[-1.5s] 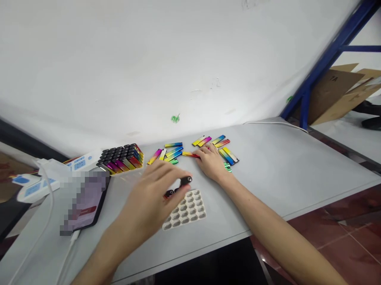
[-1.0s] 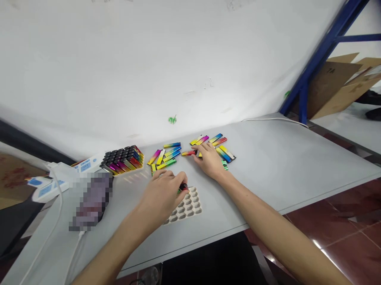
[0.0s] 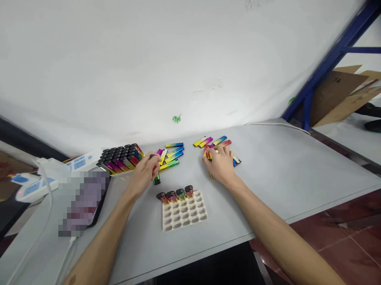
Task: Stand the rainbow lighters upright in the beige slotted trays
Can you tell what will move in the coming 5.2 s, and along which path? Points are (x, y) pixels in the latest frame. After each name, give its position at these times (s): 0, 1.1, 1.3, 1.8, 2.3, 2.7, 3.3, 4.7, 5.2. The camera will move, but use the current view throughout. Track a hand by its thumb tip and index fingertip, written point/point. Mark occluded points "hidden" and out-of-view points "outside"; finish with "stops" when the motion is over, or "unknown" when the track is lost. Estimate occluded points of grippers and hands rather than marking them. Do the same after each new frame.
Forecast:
red and gold lighter: (151, 160) (146, 168) (148, 167) (163, 162) (200, 184) (196, 189) stops
red and gold lighter: hidden (197, 159) (197, 160) (196, 166) (194, 163) (193, 161) (193, 158) (154, 168) (150, 168)
magenta and gold lighter: hidden (212, 148) (212, 148) (212, 148) (212, 148) (212, 148) (212, 148) (196, 156) (196, 157)
left hand: (157, 156)/(160, 164) (146, 156)/(152, 156) (141, 154)/(152, 156) (163, 161)/(166, 159) (204, 189)/(205, 183) (197, 189)/(196, 191) (196, 176)/(192, 168) (156, 159)/(158, 167) (150, 156)/(155, 164)
right hand: (205, 156)/(206, 152) (196, 164)/(197, 161) (196, 164)/(198, 163) (193, 171)/(197, 168) (198, 166)/(196, 165) (196, 164)/(194, 163) (196, 162)/(194, 160) (193, 167)/(192, 165) (193, 167)/(192, 166)

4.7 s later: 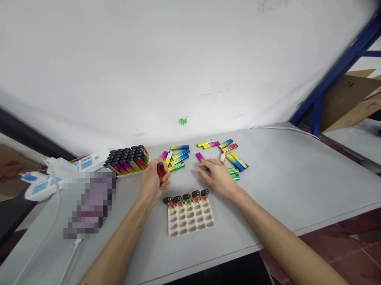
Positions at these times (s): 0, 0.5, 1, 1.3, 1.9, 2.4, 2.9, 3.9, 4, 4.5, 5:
red and gold lighter: (161, 171) (156, 170) (152, 169) (136, 169) (166, 212) (167, 209) stops
magenta and gold lighter: (202, 159) (202, 160) (201, 161) (202, 163) (202, 165) (201, 164) (189, 163) (160, 169) stops
magenta and gold lighter: (211, 145) (211, 145) (211, 145) (211, 145) (211, 145) (211, 145) (211, 145) (210, 145) (210, 147) (208, 158) (207, 162)
left hand: (162, 161)/(164, 169) (157, 158)/(161, 167) (149, 155)/(159, 164) (142, 168)/(140, 170) (166, 217)/(163, 208) (168, 215)/(157, 204) (180, 169)/(181, 163) (157, 156)/(166, 164) (158, 158)/(166, 162) (157, 156)/(164, 160) (152, 155)/(163, 160)
right hand: (199, 170)/(198, 169) (199, 170)/(198, 169) (200, 169)/(199, 169) (204, 167)/(203, 165) (205, 167)/(205, 166) (205, 168)/(205, 167) (196, 169)/(198, 168) (200, 157)/(203, 147) (200, 159)/(202, 151) (202, 166)/(203, 162) (202, 166)/(203, 164)

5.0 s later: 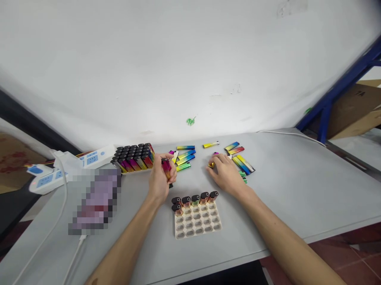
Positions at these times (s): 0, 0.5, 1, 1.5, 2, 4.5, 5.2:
magenta and gold lighter: (167, 167) (176, 168) (189, 210) (186, 207) stops
magenta and gold lighter: (213, 163) (205, 165) (206, 164) (206, 163) (206, 163) (167, 160) (163, 167)
silver and gold lighter: (231, 159) (231, 159) (231, 159) (231, 159) (231, 159) (215, 158) (215, 158)
left hand: (161, 153)/(172, 159) (181, 173)/(185, 164) (189, 214)/(193, 205) (185, 210)/(191, 200) (184, 211)/(189, 201) (174, 155)/(173, 163) (161, 154)/(168, 167)

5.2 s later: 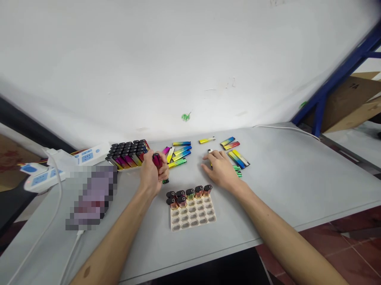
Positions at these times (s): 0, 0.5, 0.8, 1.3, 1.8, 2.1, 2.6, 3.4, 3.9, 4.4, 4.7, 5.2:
magenta and gold lighter: (158, 162) (159, 162) (160, 162) (163, 150) (195, 200) (192, 204) (191, 201) stops
silver and gold lighter: (210, 154) (211, 154) (211, 154) (211, 158) (208, 158) (217, 155) (212, 153) (172, 149) (161, 168) (160, 167) (157, 167) (158, 158)
left hand: (155, 150)/(163, 162) (160, 152)/(164, 158) (162, 153)/(163, 158) (165, 151)/(166, 150) (198, 204)/(204, 198) (194, 207)/(197, 203) (193, 206)/(195, 198) (183, 146)/(175, 149) (160, 155)/(164, 169) (158, 155)/(165, 168) (157, 156)/(161, 167) (160, 154)/(161, 156)
right hand: (203, 165)/(204, 160) (203, 165)/(204, 160) (204, 164)/(204, 160) (212, 162)/(212, 156) (216, 146)/(212, 152) (217, 147)/(213, 145) (214, 150)/(212, 151) (213, 149)/(211, 157) (218, 145)/(214, 153) (224, 144)/(220, 151) (223, 144)/(219, 154) (228, 160)/(228, 165)

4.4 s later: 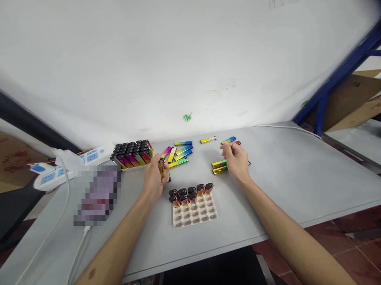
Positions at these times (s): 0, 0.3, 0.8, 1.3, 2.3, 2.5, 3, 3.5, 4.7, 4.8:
silver and gold lighter: (162, 166) (159, 166) (160, 157) (203, 190) (201, 195) stops
green and gold lighter: (221, 170) (221, 170) (221, 170) (221, 170) (222, 169) (219, 172) (182, 154) (166, 167) (159, 164) (158, 164)
left hand: (160, 154)/(167, 167) (160, 156)/(163, 166) (162, 154)/(163, 155) (206, 198)/(210, 190) (205, 198)/(205, 187) (203, 181)/(199, 174) (194, 156)/(185, 154) (162, 152)/(171, 167) (160, 154)/(162, 157) (160, 153)/(162, 157)
right hand: (225, 143)/(220, 151) (224, 143)/(220, 153) (229, 159)/(228, 164) (234, 172)/(230, 165) (233, 174)/(231, 170) (229, 171)/(226, 171) (218, 149)/(214, 150) (223, 153)/(221, 156) stops

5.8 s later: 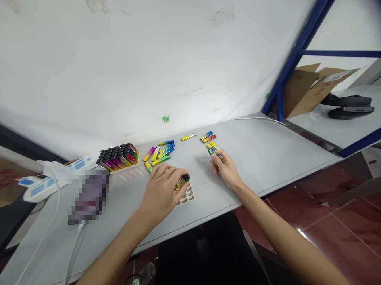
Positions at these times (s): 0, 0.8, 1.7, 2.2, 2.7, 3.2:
green and gold lighter: (213, 154) (200, 160) (145, 164) (145, 166) (142, 165) (125, 192)
left hand: (187, 182)/(188, 177) (181, 168)/(181, 161) (137, 150)/(149, 162) (143, 155)/(149, 158) (135, 152)/(145, 156) (126, 191)/(124, 183)
right hand: (213, 154)/(213, 157) (200, 159)/(198, 158) (198, 143)/(204, 135) (194, 149)/(196, 143) (198, 146)/(199, 140) (200, 146)/(205, 143)

